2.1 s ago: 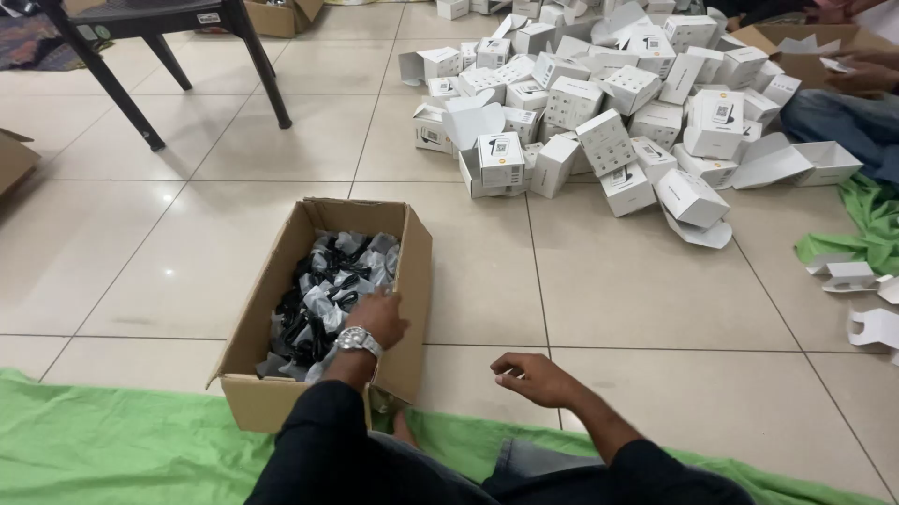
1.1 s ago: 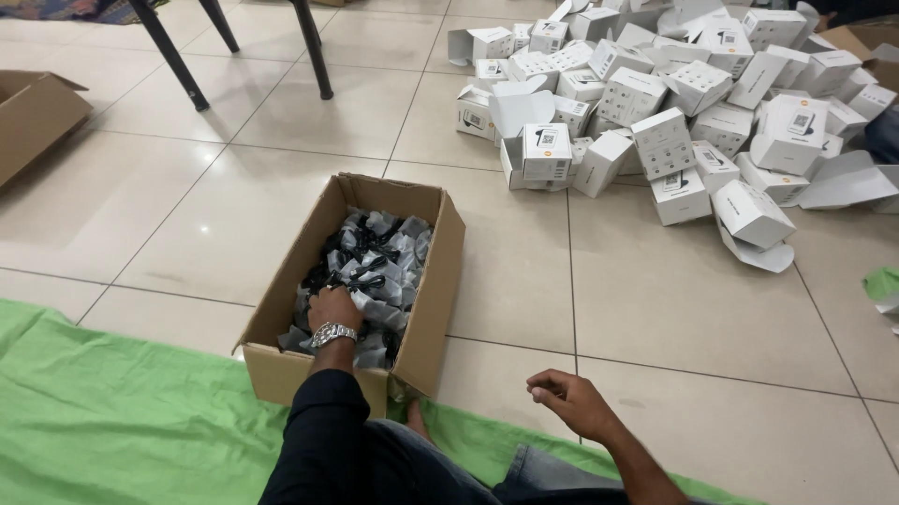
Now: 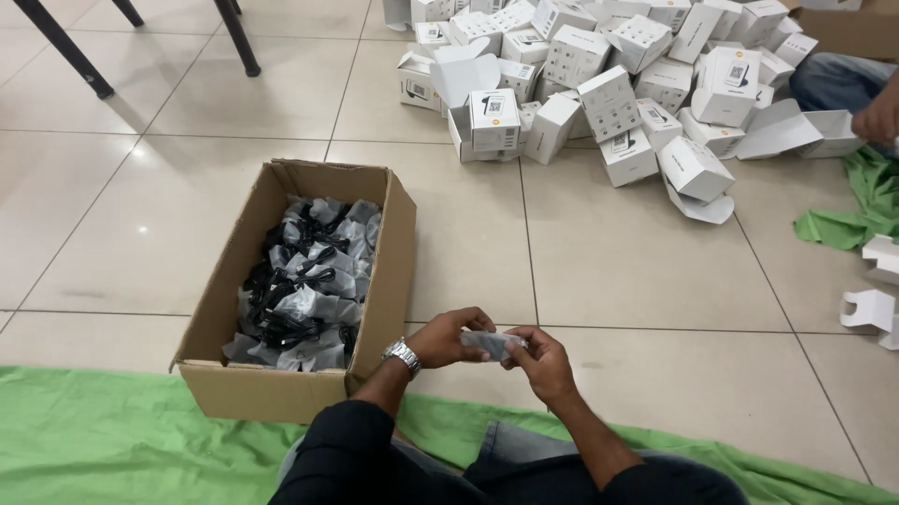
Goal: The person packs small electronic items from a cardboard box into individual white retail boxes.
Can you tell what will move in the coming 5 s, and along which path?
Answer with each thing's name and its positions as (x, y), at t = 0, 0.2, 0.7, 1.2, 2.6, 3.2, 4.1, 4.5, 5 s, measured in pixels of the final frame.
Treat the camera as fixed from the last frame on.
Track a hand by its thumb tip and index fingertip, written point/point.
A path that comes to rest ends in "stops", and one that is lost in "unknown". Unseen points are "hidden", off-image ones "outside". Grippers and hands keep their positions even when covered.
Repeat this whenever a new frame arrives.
small translucent plastic pouch: (492, 344) (490, 339) (496, 347) (373, 279) hidden hidden hidden hidden hidden
left hand: (485, 359)/(488, 332) (479, 342)/(478, 324) (480, 334)/(483, 322) (358, 281)/(355, 268) (386, 291)/(369, 282) (373, 298)/(361, 291) (361, 288)/(359, 277) (365, 284)/(365, 276) (365, 281)/(365, 278)
right hand: (509, 345)/(506, 334) (514, 340)/(511, 337) (516, 341)/(511, 335) (409, 312)/(402, 289) (376, 371)/(356, 320) (522, 367)/(519, 360) stops

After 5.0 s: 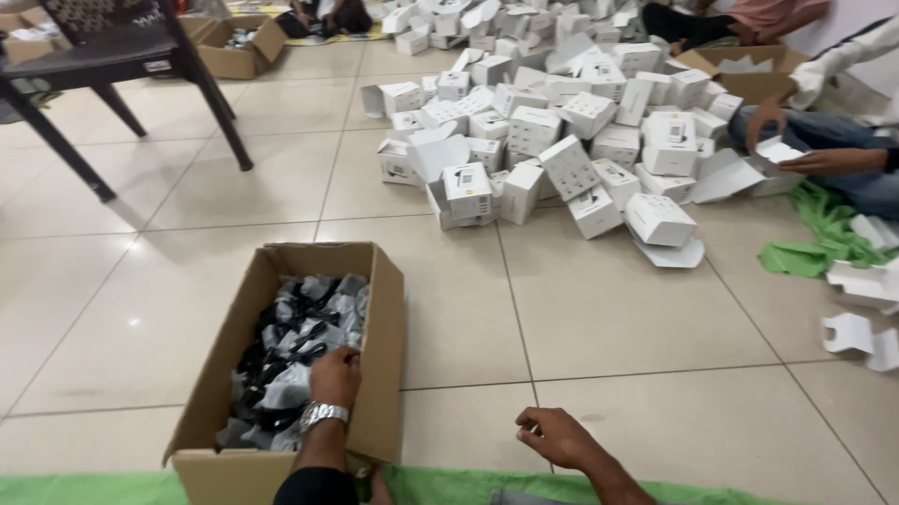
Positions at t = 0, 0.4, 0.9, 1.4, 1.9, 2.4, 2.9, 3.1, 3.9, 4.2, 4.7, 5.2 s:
white retail box with hinged lid: (759, 175) (759, 175) (759, 175) (759, 175) (759, 175) (759, 175) (759, 175) (759, 175) (759, 175) (759, 175) (759, 175) (739, 336)
right hand: (520, 436)/(521, 427) (513, 439)/(516, 431) (514, 432)/(519, 424) (503, 438)/(505, 430) (512, 440)/(513, 432) (513, 441)/(514, 433) (520, 433)/(520, 425) (526, 419)/(529, 411) (670, 365)/(706, 357) (666, 365)/(701, 359) (657, 364)/(692, 355) (687, 362)/(745, 350)

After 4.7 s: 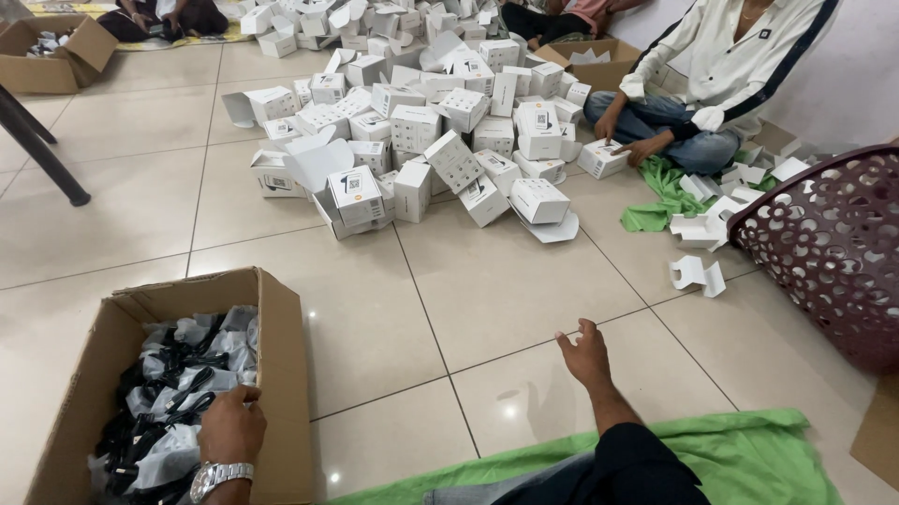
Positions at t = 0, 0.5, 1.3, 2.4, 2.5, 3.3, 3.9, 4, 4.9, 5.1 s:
white retail box with hinged lid: (603, 159) (602, 301) (397, 409) (397, 404) (395, 407) (406, 406) (409, 406) (408, 405) (416, 414) (417, 412)
white folded cardboard insert with hole: hidden hidden hidden hidden hidden (423, 388) (407, 409) (408, 408) (487, 393) (496, 415)
left hand: (255, 407)/(255, 394) (258, 400)/(255, 389) (394, 416)/(350, 406) (377, 399)/(371, 386) (379, 399)/(376, 385) (388, 410)/(382, 390) (384, 419)/(383, 403) (384, 417)/(383, 402) (385, 433)/(391, 392) (384, 433)/(394, 404)
right hand: (556, 334)/(582, 319) (578, 327)/(620, 306) (425, 402)/(443, 402) (442, 412)/(444, 436) (443, 411)/(445, 422) (464, 354)/(447, 364) (426, 408)/(417, 391) (427, 414)/(422, 393) (511, 387)/(515, 376) (475, 399)/(476, 384)

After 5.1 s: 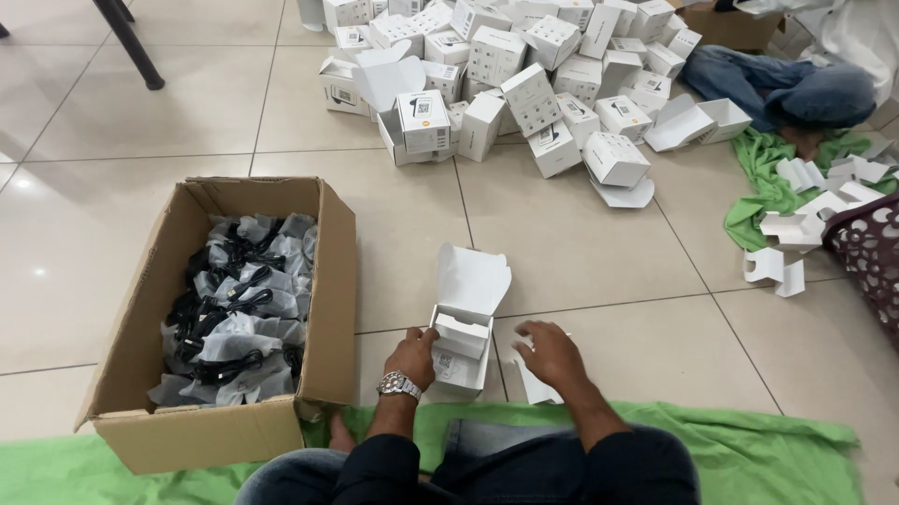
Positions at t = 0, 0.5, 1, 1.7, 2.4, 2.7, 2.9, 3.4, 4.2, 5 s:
black charger with cable in plastic wrap: hidden hidden hidden hidden hidden hidden hidden hidden (257, 304) (405, 322)
left hand: (422, 359)/(435, 336) (419, 354)/(423, 340) (427, 361)/(433, 333) (429, 356)/(432, 355) (433, 368)/(430, 340) (283, 310)/(279, 305) (249, 320)/(239, 297) (261, 346)/(254, 314) (255, 313)/(254, 310) (392, 310)/(388, 303)
right hand: (516, 347)/(519, 333) (471, 371)/(470, 339) (463, 368)/(468, 354) (470, 366)/(466, 357) (473, 361)/(460, 352) (465, 369)/(458, 350) (457, 362)/(455, 344) (451, 362)/(449, 350) (454, 362)/(450, 352) (437, 360)/(428, 322)

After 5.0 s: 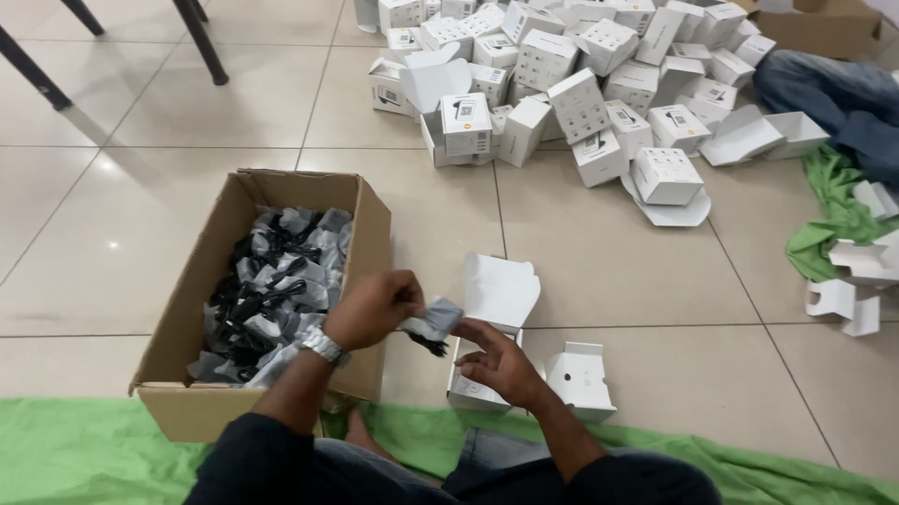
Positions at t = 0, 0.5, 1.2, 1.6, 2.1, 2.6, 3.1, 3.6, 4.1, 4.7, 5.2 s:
black charger with cable in plastic wrap: (431, 324) (468, 354) (473, 347) (488, 350) (493, 345) (487, 348) (493, 358) stops
left hand: (420, 311)/(416, 304) (452, 338)/(448, 336) (457, 337)/(452, 335) (470, 352)/(467, 347) (482, 357)/(480, 343) (476, 347)/(475, 340) (475, 362)/(486, 346) (474, 369)/(471, 366) (472, 360)/(470, 365) (469, 358)/(469, 362) (477, 361)/(473, 358)
right hand: (460, 365)/(455, 326) (495, 370)/(490, 360) (504, 361)/(500, 351) (484, 363)/(483, 332) (482, 359)/(486, 335) (490, 358)/(495, 346) (501, 380)/(496, 339) (502, 375)/(500, 318) (500, 366)/(496, 341) (496, 365)/(494, 337) (531, 327)/(544, 315)

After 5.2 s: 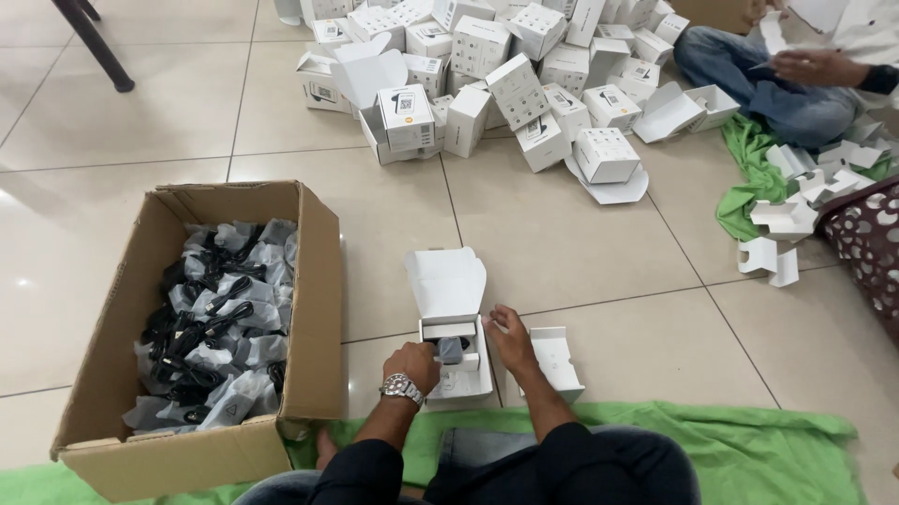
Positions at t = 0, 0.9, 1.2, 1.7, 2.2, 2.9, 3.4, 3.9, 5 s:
white retail box with hinged lid: (455, 353) (451, 345) (451, 357) (450, 363) (441, 359) (442, 368) (446, 362) (451, 349) (454, 355)
left hand: (432, 361)/(429, 359) (411, 294)/(417, 293) (427, 318)/(415, 288) (426, 369)/(423, 313) (380, 364)/(404, 317) (417, 384)/(398, 378) (422, 378)/(415, 375) (428, 365)/(422, 361) (400, 311)/(402, 284)
right hand: (484, 319)/(496, 305) (483, 297)/(487, 281) (484, 340)/(483, 289) (478, 365)/(476, 309) (500, 339)/(486, 330) (464, 397)/(476, 369) (467, 391)/(473, 375) (473, 379)/(475, 367) (538, 314)/(539, 297)

